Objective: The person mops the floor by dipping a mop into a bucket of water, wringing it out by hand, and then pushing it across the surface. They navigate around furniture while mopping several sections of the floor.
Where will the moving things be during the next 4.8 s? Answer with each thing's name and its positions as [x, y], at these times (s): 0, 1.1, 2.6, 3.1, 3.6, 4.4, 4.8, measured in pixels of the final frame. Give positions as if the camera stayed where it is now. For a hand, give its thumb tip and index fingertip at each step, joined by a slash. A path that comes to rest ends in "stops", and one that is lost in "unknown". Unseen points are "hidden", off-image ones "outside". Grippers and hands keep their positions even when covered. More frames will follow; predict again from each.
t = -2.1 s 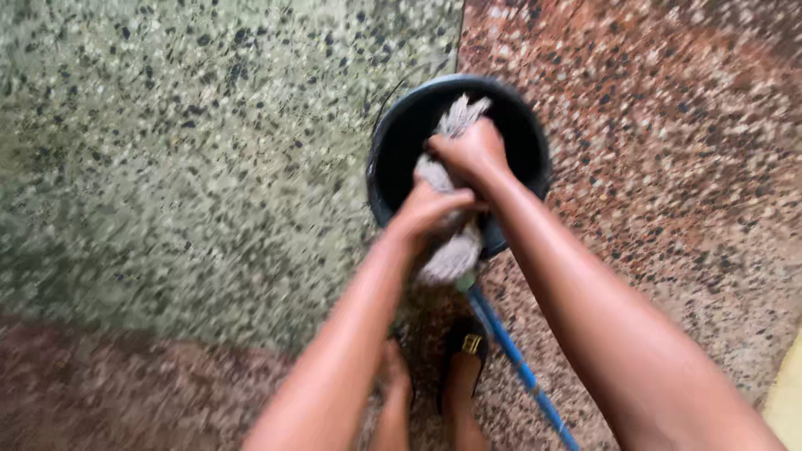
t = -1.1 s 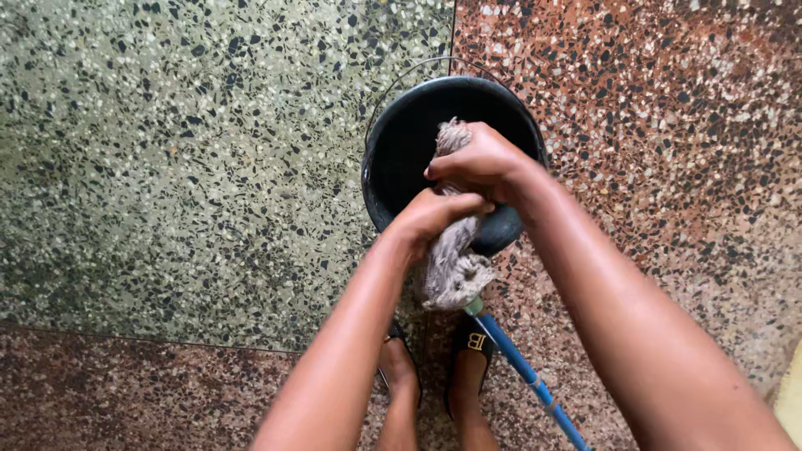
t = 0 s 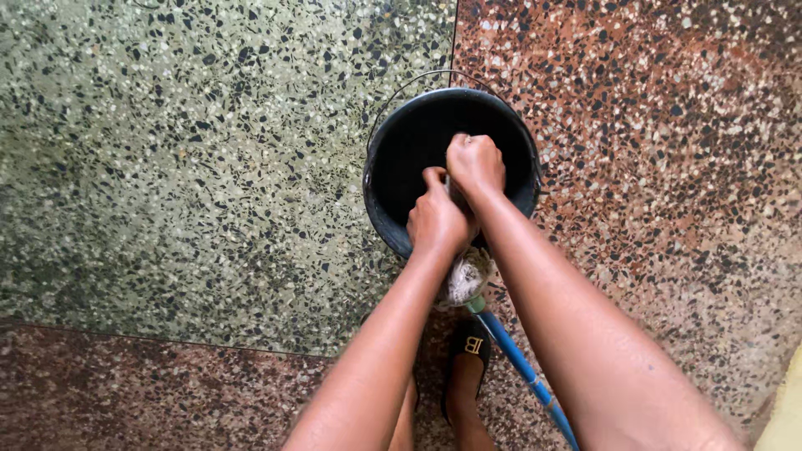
string mop with blue and wooden handle: [482, 314] [550, 285] [610, 398] outside outside outside outside
left hand: [477, 200]/[441, 175] [564, 248]/[527, 252] [610, 419]/[578, 382] outside outside/[646, 429] [776, 429]/[739, 383] outside
right hand: [456, 131]/[457, 155] [575, 305]/[570, 276] outside outside outside outside outside

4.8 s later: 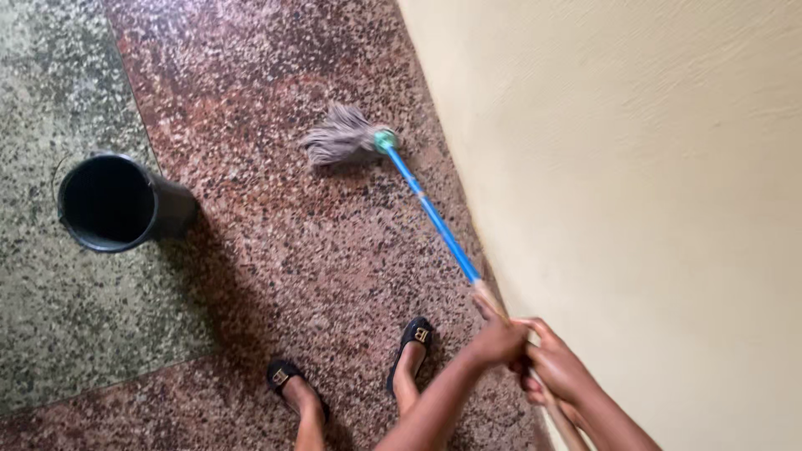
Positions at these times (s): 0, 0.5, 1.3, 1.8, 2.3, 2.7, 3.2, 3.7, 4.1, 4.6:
string mop with blue and wooden handle: [466, 269] [483, 168] [453, 286] [501, 272] [465, 330] [381, 321] [361, 351] [262, 357] [290, 331] [180, 320]
left hand: [524, 319]/[525, 325] [511, 193]/[467, 183] [493, 332]/[472, 310] [558, 321]/[538, 314] [529, 372]/[489, 349] [432, 318]/[427, 316] [416, 356]/[377, 345] [323, 342]/[322, 333] [353, 335]/[364, 319] [241, 311]/[217, 323]
right hand: [517, 334]/[508, 319] [501, 214]/[507, 200] [485, 358]/[481, 341] [551, 345]/[551, 328] [523, 397]/[514, 377] [424, 370]/[423, 343] [403, 420]/[396, 382] [290, 409]/[289, 376] [327, 390]/[320, 358] [230, 350]/[209, 316]

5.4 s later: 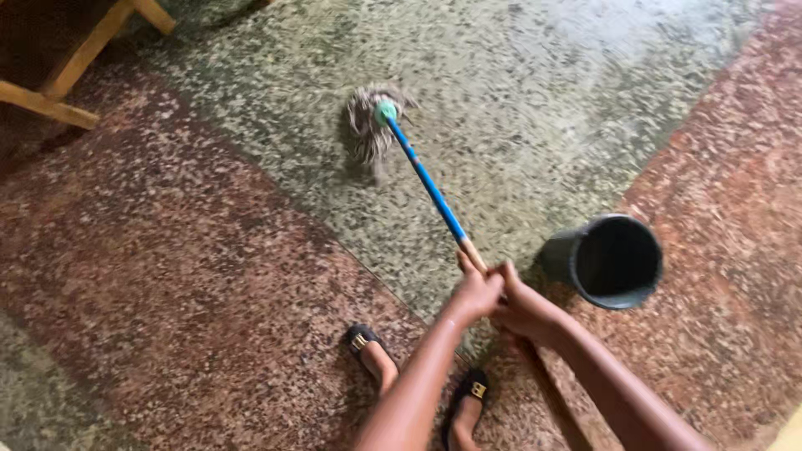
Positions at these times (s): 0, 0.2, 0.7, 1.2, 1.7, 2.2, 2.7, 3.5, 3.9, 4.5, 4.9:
string mop with blue and wooden handle: [462, 241] [406, 221] [430, 246] [336, 139] [361, 138] [266, 55] [216, 18] [273, 102] [318, 173] [247, 165] [243, 188]
left hand: [504, 274]/[451, 253] [440, 251]/[394, 233] [490, 303]/[437, 281] [377, 163]/[346, 162] [425, 180]/[424, 195] [309, 77]/[284, 79] [239, 16]/[219, 25] [311, 139]/[285, 129] [355, 223]/[326, 208] [288, 197]/[259, 186] [294, 222]/[267, 210]
right hand: [486, 306]/[491, 277] [425, 289]/[429, 254] [471, 330]/[473, 298] [347, 162]/[355, 163] [404, 190]/[396, 167] [274, 83]/[283, 52] [191, 5]/outside [268, 146]/[281, 124] [340, 246]/[358, 239] [253, 218]/[266, 200] [235, 208]/[249, 198]

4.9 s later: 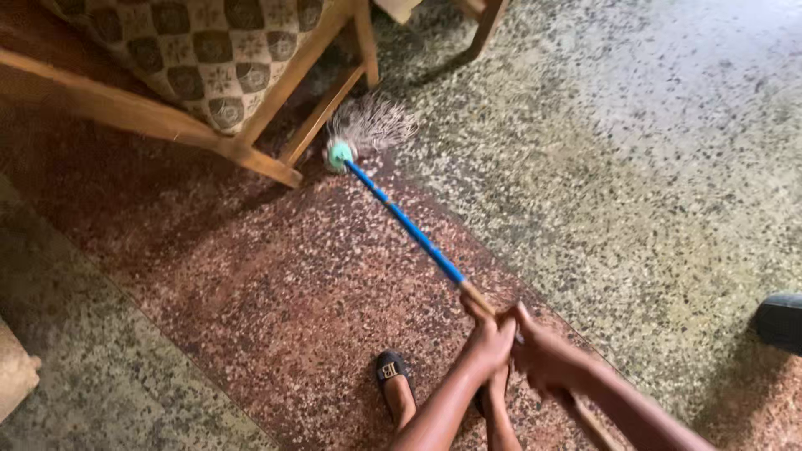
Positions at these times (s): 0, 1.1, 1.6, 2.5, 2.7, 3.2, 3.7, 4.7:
string mop with blue and wooden handle: [456, 276] [518, 278] [469, 320] [474, 314] [518, 367] [515, 342] [503, 400] outside
left hand: [509, 314]/[461, 290] [554, 317]/[509, 276] [501, 379]/[455, 328] [492, 350]/[454, 305] [544, 430]/[517, 420] [520, 372]/[492, 316] outside/[486, 429] outside
right hand: [480, 313]/[483, 296] [536, 342]/[543, 332] [498, 406]/[496, 383] [485, 416]/[500, 379] outside [494, 430]/[517, 411] outside outside

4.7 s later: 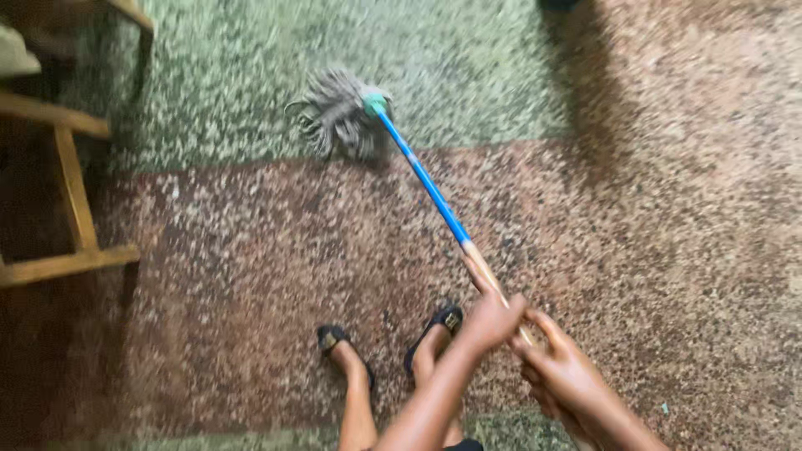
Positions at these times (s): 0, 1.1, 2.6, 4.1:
string mop with blue and wooden handle: [466, 244] [497, 241] [520, 136] [656, 247]
left hand: [519, 293]/[481, 282] [542, 306]/[528, 309] [534, 174]/[497, 155] [685, 315]/[636, 280]
right hand: [511, 335]/[514, 311] [531, 335]/[535, 316] [543, 207]/[551, 182] [697, 346]/[701, 328]

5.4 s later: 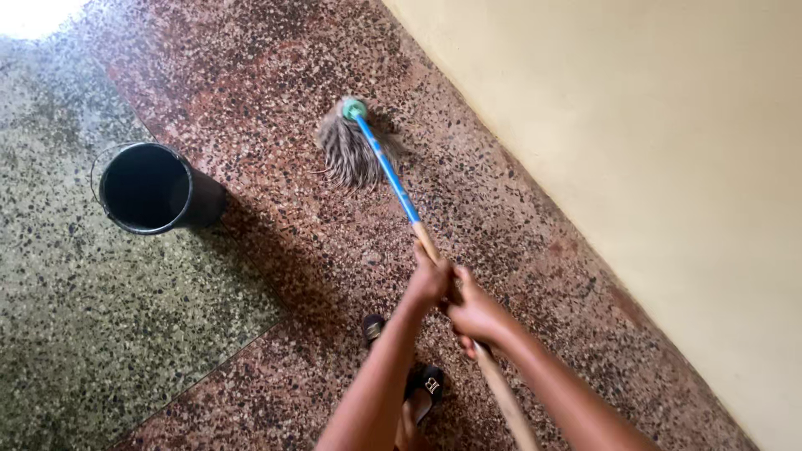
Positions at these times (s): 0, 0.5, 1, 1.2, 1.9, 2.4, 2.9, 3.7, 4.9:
string mop with blue and wooden handle: [421, 232] [471, 271] [470, 185] [455, 174] [485, 109] [543, 181] [547, 180] [558, 239] [537, 317]
left hand: [446, 263]/[414, 246] [530, 344]/[520, 339] [497, 224]/[458, 211] [481, 211]/[441, 199] [512, 135]/[468, 129] [594, 233]/[540, 218] [582, 226]/[564, 211] [608, 276]/[589, 265] [591, 323]/[553, 326]
right hand: [447, 305]/[456, 271] [531, 368]/[531, 341] [504, 256]/[511, 229] [493, 237]/[501, 210] [530, 154]/[526, 140] [606, 258]/[608, 241] [606, 247]/[598, 219] [642, 322]/[626, 291] [646, 376]/[626, 340]

